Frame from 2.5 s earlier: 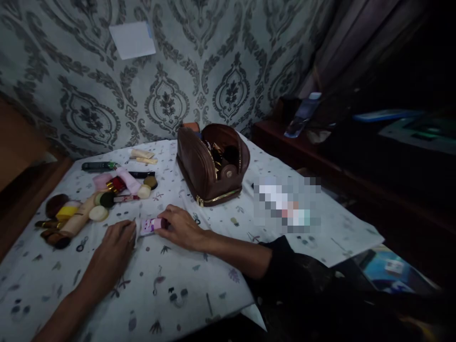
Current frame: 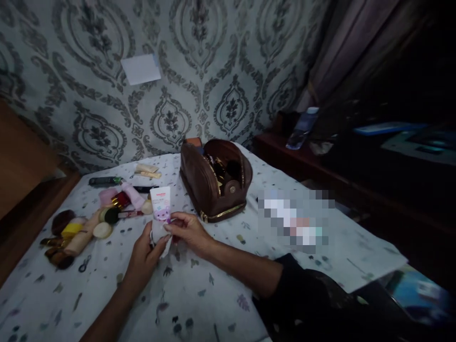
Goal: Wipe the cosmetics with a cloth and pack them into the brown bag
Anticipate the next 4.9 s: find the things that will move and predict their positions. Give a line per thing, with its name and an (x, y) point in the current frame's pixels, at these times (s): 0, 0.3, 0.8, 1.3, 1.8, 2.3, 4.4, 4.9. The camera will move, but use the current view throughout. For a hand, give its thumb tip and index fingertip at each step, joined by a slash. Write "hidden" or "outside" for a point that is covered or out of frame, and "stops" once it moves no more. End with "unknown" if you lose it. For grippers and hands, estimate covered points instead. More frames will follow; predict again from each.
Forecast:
white and pink cosmetic tube: (161, 206) (162, 207) (176, 188) (230, 144) (223, 157) (224, 165) (220, 168) (220, 168)
small white wiping cloth: (161, 237) (162, 239) (169, 243) (170, 245) (174, 247) (174, 247) hidden (175, 249)
left hand: (167, 234)/(166, 223) (167, 236)/(165, 233) (169, 243)/(172, 237) (170, 248)/(173, 235) (171, 250)/(176, 237) (172, 250)/(176, 237) unknown
right hand: (163, 227)/(163, 222) (162, 231)/(162, 220) (182, 212)/(175, 195) (233, 136)/(232, 130) (219, 152)/(221, 145) (219, 153)/(224, 150) unknown

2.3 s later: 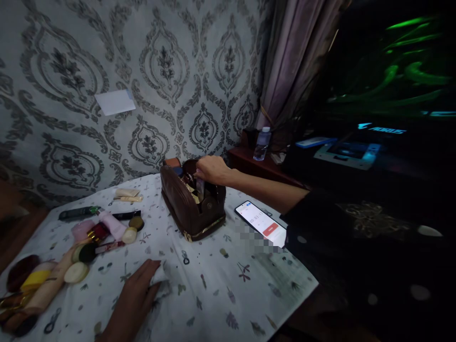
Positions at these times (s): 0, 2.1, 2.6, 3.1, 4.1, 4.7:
small white wiping cloth: (159, 276) hidden (160, 278) (146, 269) (123, 253) (112, 249)

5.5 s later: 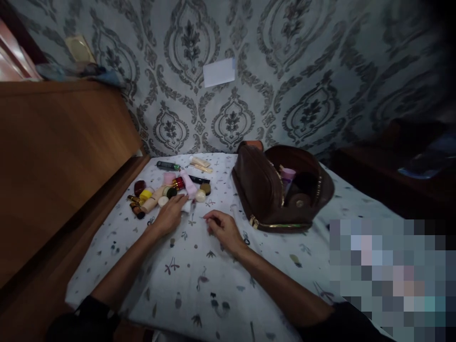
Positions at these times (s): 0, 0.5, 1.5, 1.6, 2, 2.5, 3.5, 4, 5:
small white wiping cloth: (186, 206) (156, 196) (156, 185) (156, 184) (155, 179) (180, 228) (207, 227) (188, 229) (180, 226)
dark red bottle with white cap: (140, 187) (140, 187) (154, 181) (156, 180) (165, 176) (196, 229) (215, 227) (199, 228) (193, 225)
left hand: (177, 212)/(190, 197) (152, 201)/(158, 190) (151, 184)/(139, 184) (151, 184)/(140, 184) (164, 185)/(163, 173) (185, 237)/(191, 211) (200, 231)/(211, 230) (182, 231)/(193, 228) (174, 230)/(183, 225)
right hand: (209, 220)/(204, 220) (207, 219)/(204, 219) (207, 220)/(203, 220) (208, 220)/(203, 220) (208, 215)/(205, 210) (207, 220)/(202, 220) (209, 233)/(206, 230) (205, 235)/(203, 229) (201, 226)/(202, 224)

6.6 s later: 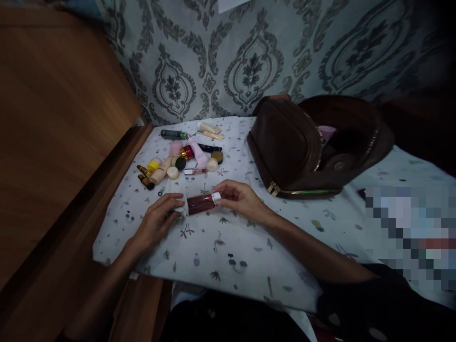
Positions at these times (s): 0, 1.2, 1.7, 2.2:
small white wiping cloth: (182, 207) (185, 216) (205, 210) (192, 218)
dark red bottle with white cap: (202, 203) (202, 209) (212, 206) (205, 212)
left hand: (177, 210)/(184, 206) (179, 221)/(188, 217) (198, 217)/(209, 214) (186, 224)/(193, 219)

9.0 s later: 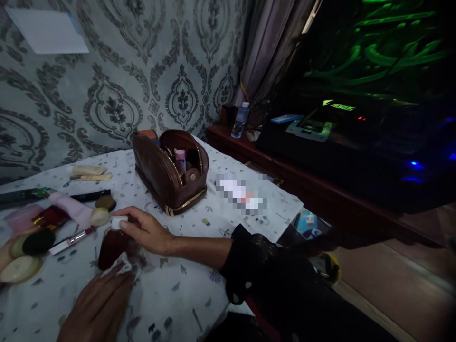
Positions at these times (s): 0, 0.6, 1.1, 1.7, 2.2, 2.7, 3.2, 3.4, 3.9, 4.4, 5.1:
small white wiping cloth: (120, 266) (102, 267) (95, 277) (155, 237) (195, 210) (195, 213) (196, 216) stops
dark red bottle with white cap: (113, 246) (108, 243) (108, 262) (192, 122) (190, 149) (191, 161) (190, 163) (192, 166) hidden hidden hidden
left hand: (115, 299)/(134, 279) (108, 273)/(101, 246) (106, 276)/(95, 250) (192, 214)/(179, 176) (192, 217)/(195, 185) (191, 221)/(193, 188) (190, 225)/(194, 189) stops
right hand: (116, 225)/(110, 216) (111, 229)/(106, 221) (97, 258)/(92, 241) (202, 100)/(203, 96) (188, 144)/(185, 145) (191, 159)/(186, 158) (192, 160)/(189, 163) (196, 159)/(200, 167) (188, 171)/(187, 168) (191, 160)/(190, 168) (195, 168)/(186, 168)

